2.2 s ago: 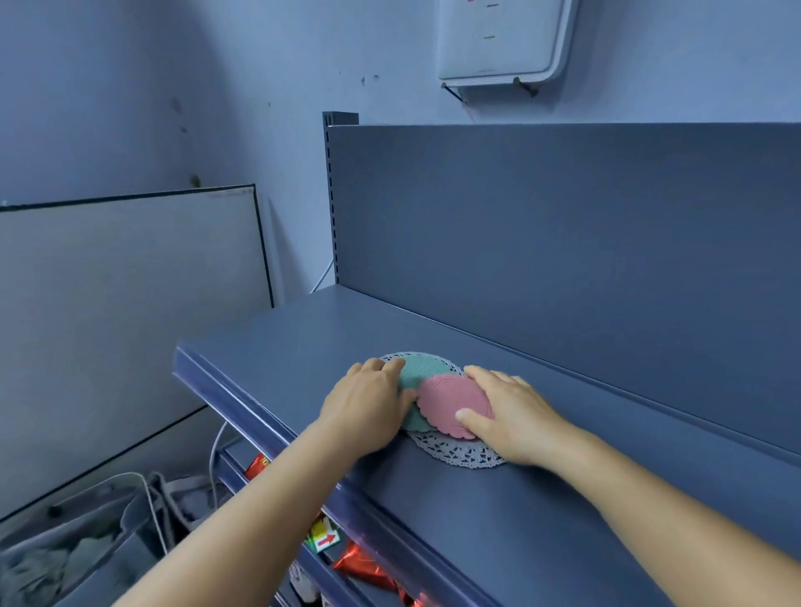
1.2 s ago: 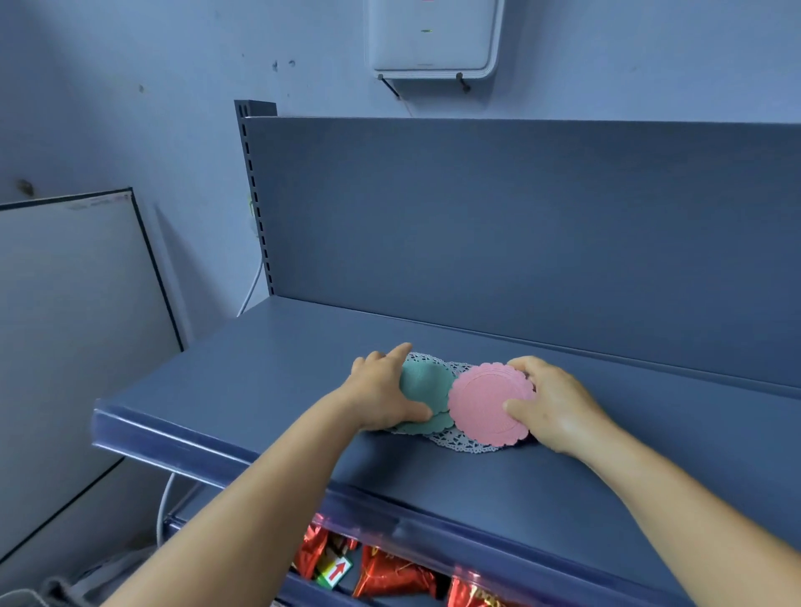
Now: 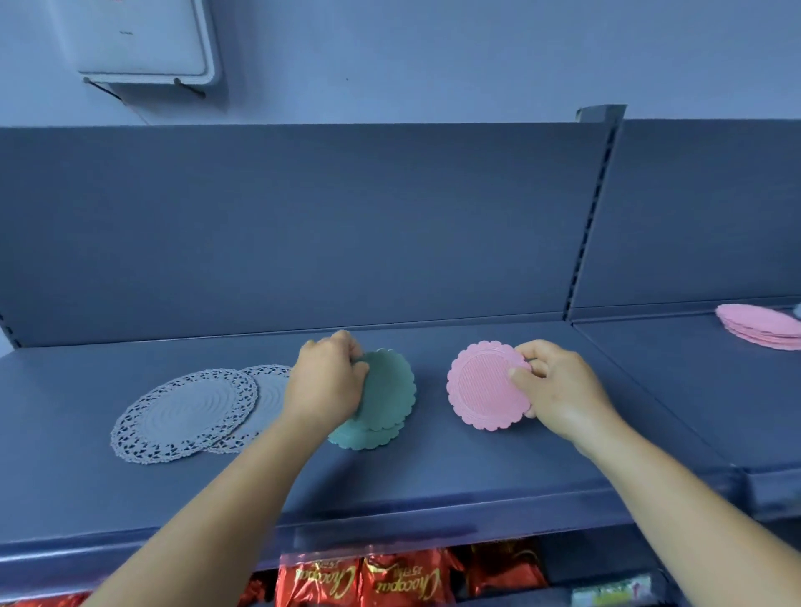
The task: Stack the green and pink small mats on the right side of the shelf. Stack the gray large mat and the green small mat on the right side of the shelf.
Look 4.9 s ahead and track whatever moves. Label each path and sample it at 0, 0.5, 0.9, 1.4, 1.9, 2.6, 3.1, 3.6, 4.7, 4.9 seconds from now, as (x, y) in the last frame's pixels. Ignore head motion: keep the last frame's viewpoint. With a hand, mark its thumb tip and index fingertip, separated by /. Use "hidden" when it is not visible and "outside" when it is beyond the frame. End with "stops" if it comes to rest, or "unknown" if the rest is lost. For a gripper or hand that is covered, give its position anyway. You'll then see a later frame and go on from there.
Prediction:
small pink scalloped mat: (489, 386) (702, 381) outside outside outside (774, 318) stops
small green scalloped mat: (379, 389) (607, 379) (767, 377) outside outside (760, 298) outside outside hidden hidden
left hand: (354, 358)/(355, 360) (582, 350)/(578, 354) (740, 346)/(735, 349) outside (787, 275)/(784, 275) (731, 284)/(735, 285) outside outside (708, 369)/(671, 333) (640, 401)/(603, 356)
right hand: (517, 370)/(505, 363) (729, 368)/(712, 358) outside outside outside (781, 306)/(770, 295) outside outside (742, 364)/(708, 332) (672, 396)/(637, 357)

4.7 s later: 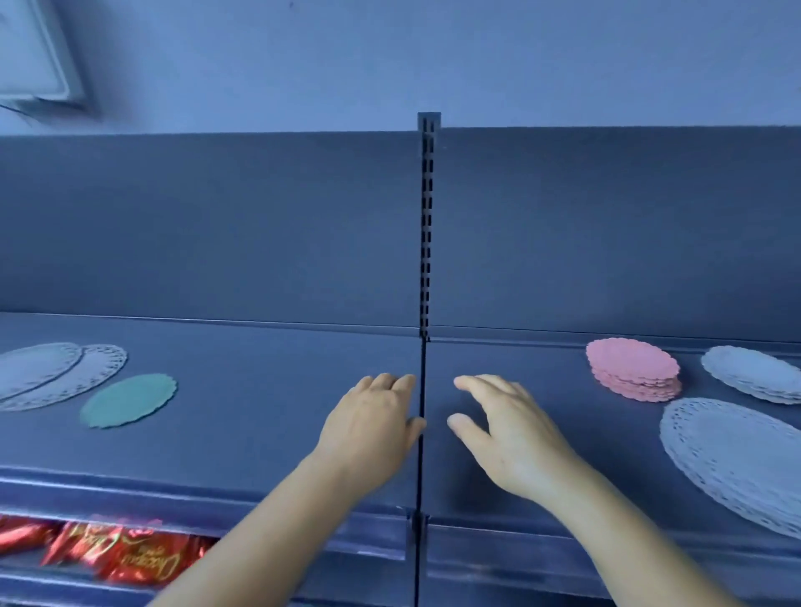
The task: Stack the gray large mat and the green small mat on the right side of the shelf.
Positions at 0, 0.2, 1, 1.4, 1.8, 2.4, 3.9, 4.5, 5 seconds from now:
small green scalloped mat: (129, 399) (129, 399) (129, 399) (149, 410) (145, 424) (139, 409) (800, 514) outside outside
large gray lace mat: (28, 369) (28, 369) (28, 369) (13, 376) (51, 376) (44, 365) (701, 409) (780, 417) (796, 443)
left hand: (427, 401)/(419, 358) (315, 422)/(313, 372) (45, 392)/(40, 363) (17, 386)/(5, 377) (23, 387)/(20, 356) (13, 364)/(25, 316) (636, 378)/(668, 374) (707, 388)/(730, 394) (736, 424)/(715, 410)
right hand: (449, 400)/(451, 361) (335, 421)/(344, 377) (94, 396)/(108, 362) (90, 405)/(105, 377) (115, 401)/(127, 380) (134, 383)/(125, 386) outside outside outside

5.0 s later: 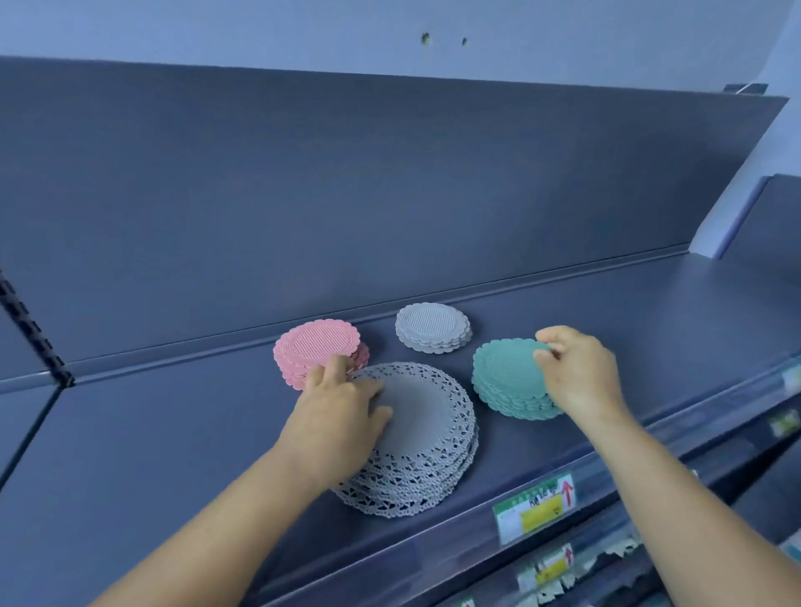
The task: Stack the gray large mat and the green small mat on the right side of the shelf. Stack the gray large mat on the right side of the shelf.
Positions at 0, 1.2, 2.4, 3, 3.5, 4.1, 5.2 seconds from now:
large gray lace mat: (407, 415) (393, 424) (393, 424) (393, 424) (393, 424) (393, 424) hidden
large gray lace mat: outside outside outside outside outside outside (401, 416)
left hand: (386, 399)/(382, 383) outside unknown
right hand: (546, 351)/(537, 337) outside outside outside outside outside (447, 410)/(462, 392)

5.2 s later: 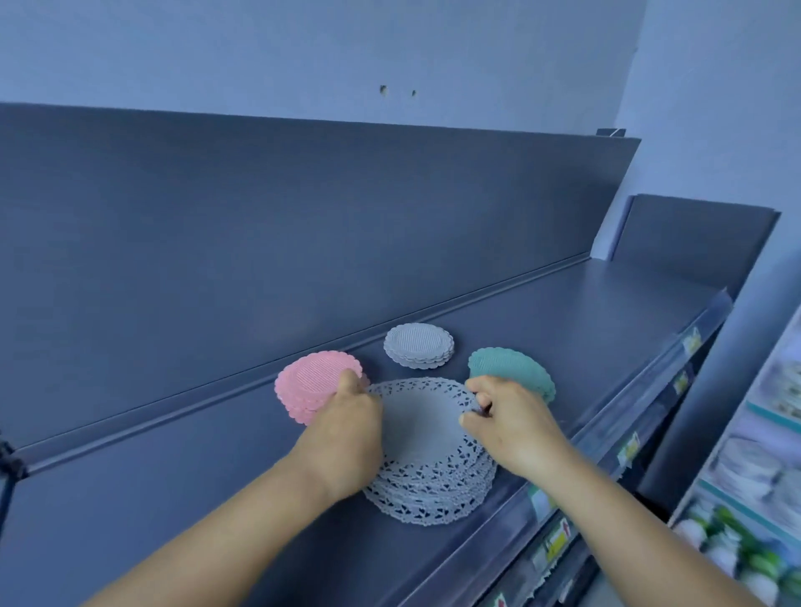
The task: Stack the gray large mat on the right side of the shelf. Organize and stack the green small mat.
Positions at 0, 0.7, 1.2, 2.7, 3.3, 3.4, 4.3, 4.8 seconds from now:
large gray lace mat: (423, 429) (403, 433) stops
stack of small green mats: (512, 377) (512, 377) (508, 380) (623, 285) (627, 287) (628, 288) (613, 292) (598, 291)
left hand: (359, 424)/(373, 429) (503, 368)/(464, 361) (513, 369)/(471, 337) (642, 272)/(635, 256) (653, 276)/(647, 259) (656, 278)/(652, 261) (640, 280)/(633, 266) (630, 270)/(615, 279)
right hand: (468, 414)/(473, 396) (510, 363)/(498, 331) (521, 379)/(504, 356) (644, 275)/(636, 260) (655, 282)/(644, 258) (660, 282)/(646, 256) (655, 279)/(645, 264) (640, 268)/(633, 269)

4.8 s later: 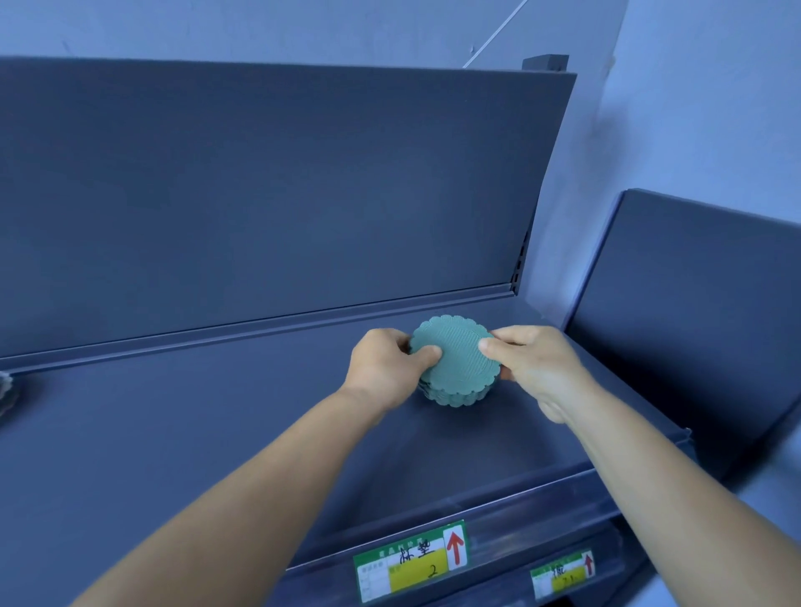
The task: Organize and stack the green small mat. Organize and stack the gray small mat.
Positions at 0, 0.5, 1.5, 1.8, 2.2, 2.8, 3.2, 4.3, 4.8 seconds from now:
stack of small green mats: (454, 360) (456, 376) (479, 365) stops
stack of small gray mats: (4, 390) (4, 390) (4, 390) (4, 390) (4, 390) outside outside (276, 401) (279, 407)
left hand: (436, 347)/(421, 356) (438, 357)/(423, 357) (145, 414)/(141, 369) outside outside outside outside (242, 418)/(236, 382) (263, 422)/(256, 374)
right hand: (478, 345)/(474, 343) (477, 354)/(479, 352) (172, 413)/(200, 353) outside/(27, 381) outside outside outside (284, 424)/(268, 366) (278, 433)/(285, 346)

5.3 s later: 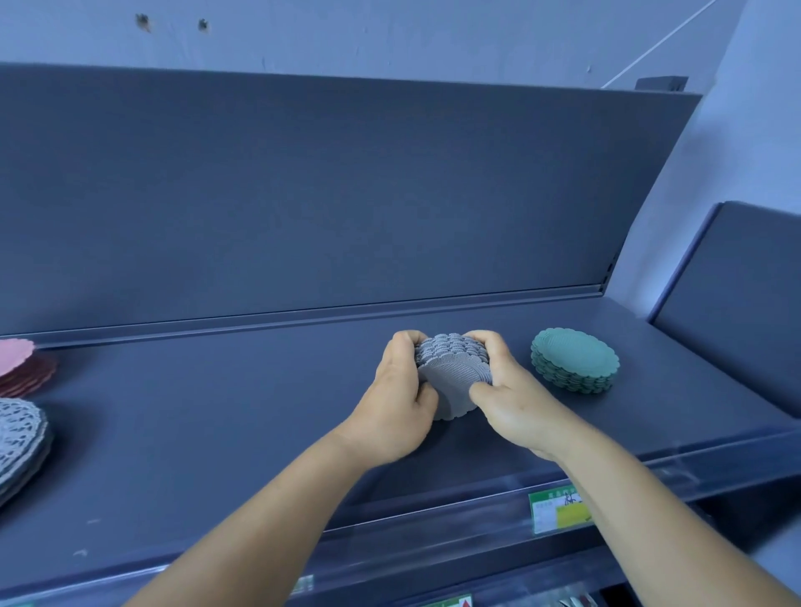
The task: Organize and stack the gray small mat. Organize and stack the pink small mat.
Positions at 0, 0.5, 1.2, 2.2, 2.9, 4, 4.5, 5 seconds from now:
stack of small gray mats: (452, 374) (480, 360) (490, 374) (497, 373) stops
stack of small pink mats: (19, 367) (19, 367) (19, 367) (19, 367) (19, 367) (2, 364) (56, 319) (287, 345)
left hand: (421, 385)/(436, 354) (457, 344)/(449, 327) (465, 353)/(458, 364) (227, 395)/(219, 361) outside outside outside (240, 340)/(244, 312)
right hand: (475, 384)/(454, 338) (510, 358)/(515, 331) (521, 359)/(520, 359) (255, 400)/(264, 344) outside/(8, 342) outside/(7, 333) (22, 334)/(37, 286) (270, 340)/(281, 301)

